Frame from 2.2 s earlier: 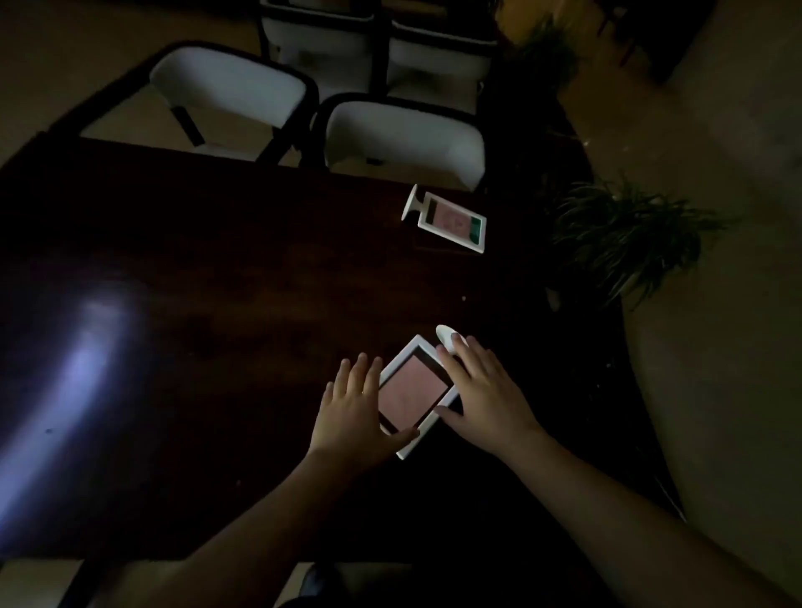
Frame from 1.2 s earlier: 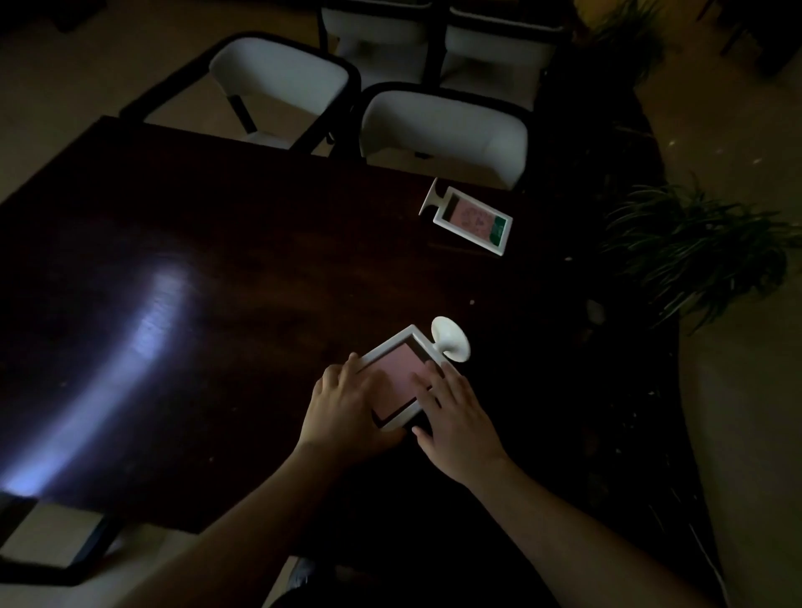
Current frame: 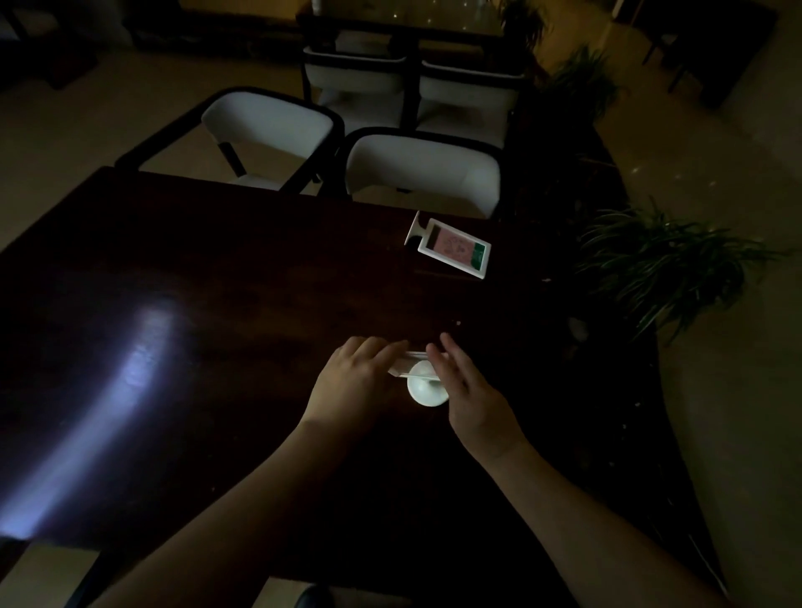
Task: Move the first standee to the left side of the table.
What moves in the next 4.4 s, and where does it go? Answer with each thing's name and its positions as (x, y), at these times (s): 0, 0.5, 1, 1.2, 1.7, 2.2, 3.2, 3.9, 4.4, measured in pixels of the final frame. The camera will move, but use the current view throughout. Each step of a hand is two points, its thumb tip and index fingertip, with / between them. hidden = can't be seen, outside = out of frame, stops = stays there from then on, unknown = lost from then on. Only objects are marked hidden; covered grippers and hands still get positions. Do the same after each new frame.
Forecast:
white standee with pink card: (414, 369) (429, 358) (445, 357) (441, 356) (436, 354) (433, 352) (401, 351) (258, 368) (138, 373)
left hand: (389, 371)/(401, 343) (404, 352)/(416, 309) (433, 368)/(437, 306) (436, 376)/(427, 302) (416, 433)/(399, 363) (419, 446)/(411, 392) (390, 440)/(382, 390) (248, 465)/(244, 410) (131, 471)/(138, 414)
right hand: (447, 393)/(436, 340) (450, 376)/(460, 314) (465, 377)/(478, 317) (465, 372)/(476, 319) (456, 428)/(456, 378) (432, 432)/(435, 390) (408, 423)/(404, 387) (272, 444)/(272, 406) (167, 445)/(166, 408)

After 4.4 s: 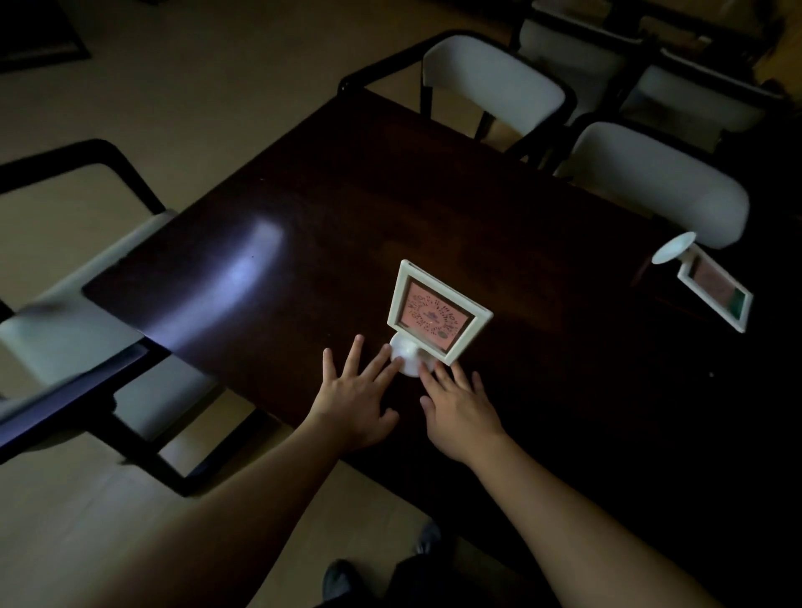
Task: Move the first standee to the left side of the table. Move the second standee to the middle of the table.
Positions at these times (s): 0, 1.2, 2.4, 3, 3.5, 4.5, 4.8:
white standee with pink card: (434, 318) (326, 195) (309, 147) (297, 158) stops
left hand: (397, 408)/(399, 352) (300, 258)/(305, 219) (278, 203)/(282, 171) (310, 235)/(319, 196) (435, 330)/(444, 271) (564, 365)/(558, 307) (553, 343)/(536, 293)
right hand: (423, 393)/(422, 355) (322, 250)/(326, 223) (294, 205)/(302, 181) (331, 234)/(353, 205) (469, 330)/(506, 296) (692, 323)/(737, 304) (700, 303)/(746, 274)

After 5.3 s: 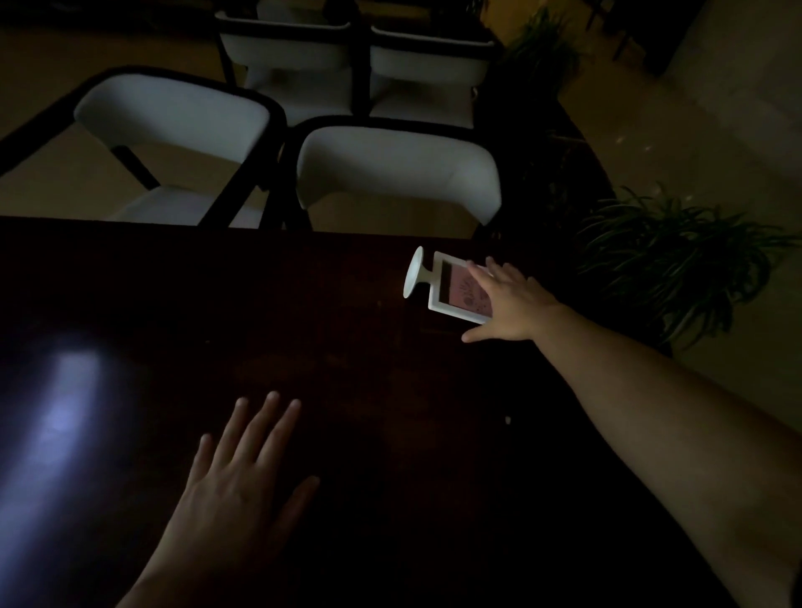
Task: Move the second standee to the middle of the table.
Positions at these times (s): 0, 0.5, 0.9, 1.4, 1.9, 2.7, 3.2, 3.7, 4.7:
white standee with pink and green card: (466, 290) (462, 295) (399, 338) (323, 373) (293, 377) (257, 441) (259, 453) (268, 444) (218, 461)
left hand: (318, 486)/(298, 406) (358, 479)/(334, 407) (346, 442)/(313, 361) (304, 463)/(266, 396) (278, 493)/(239, 429) (294, 527)/(245, 474) (281, 567)/(246, 499) (246, 585)/(220, 495) outside/(180, 533)
right hand: (464, 342)/(471, 260) (459, 337)/(445, 260) (426, 383)/(363, 306) (360, 407)/(263, 373) (281, 540)/(240, 480) (191, 503)/(217, 385) (283, 506)/(324, 401) (293, 570)/(314, 485) outside/(223, 528)

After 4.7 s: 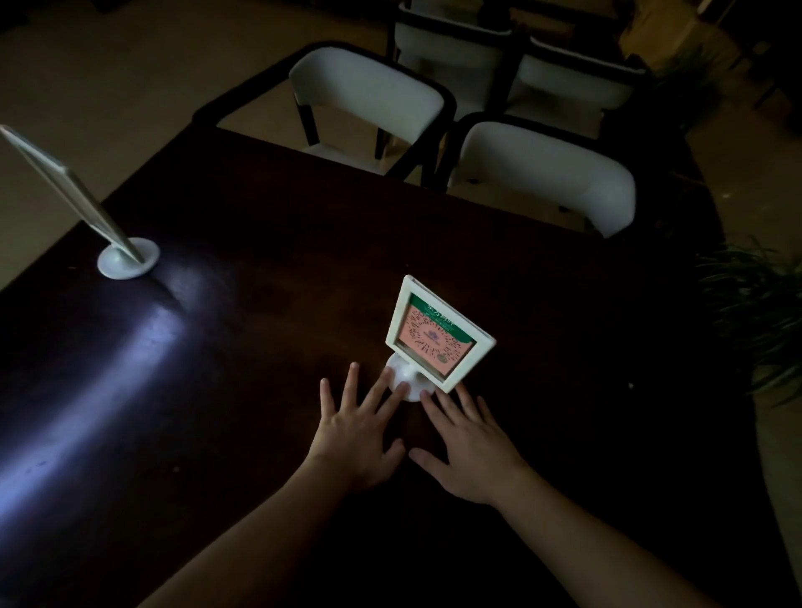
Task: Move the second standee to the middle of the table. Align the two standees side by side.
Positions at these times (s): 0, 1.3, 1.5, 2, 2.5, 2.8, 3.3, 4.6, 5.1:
white standee with pink card: (81, 204) (81, 204) (81, 204) (81, 204) (81, 204) (81, 204) (88, 210) (132, 226) (132, 225)
white standee with pink and green card: (434, 340) (255, 296) (244, 284) (220, 255) (208, 241) (169, 230) (146, 225) (156, 228) (160, 230)
left hand: (407, 438)/(404, 377) (212, 388)/(225, 332) (205, 376)/(215, 321) (189, 349)/(192, 302) (161, 349)/(174, 294) (49, 332)/(64, 266) outside (56, 167)/(85, 161) (54, 166)/(84, 165)
right hand: (411, 446)/(425, 386) (219, 401)/(255, 344) (210, 382)/(247, 330) (185, 351)/(233, 299) (189, 334)/(232, 289) (173, 315)/(206, 284) (119, 184)/(119, 132) (133, 187)/(137, 182) (138, 191)/(143, 184)

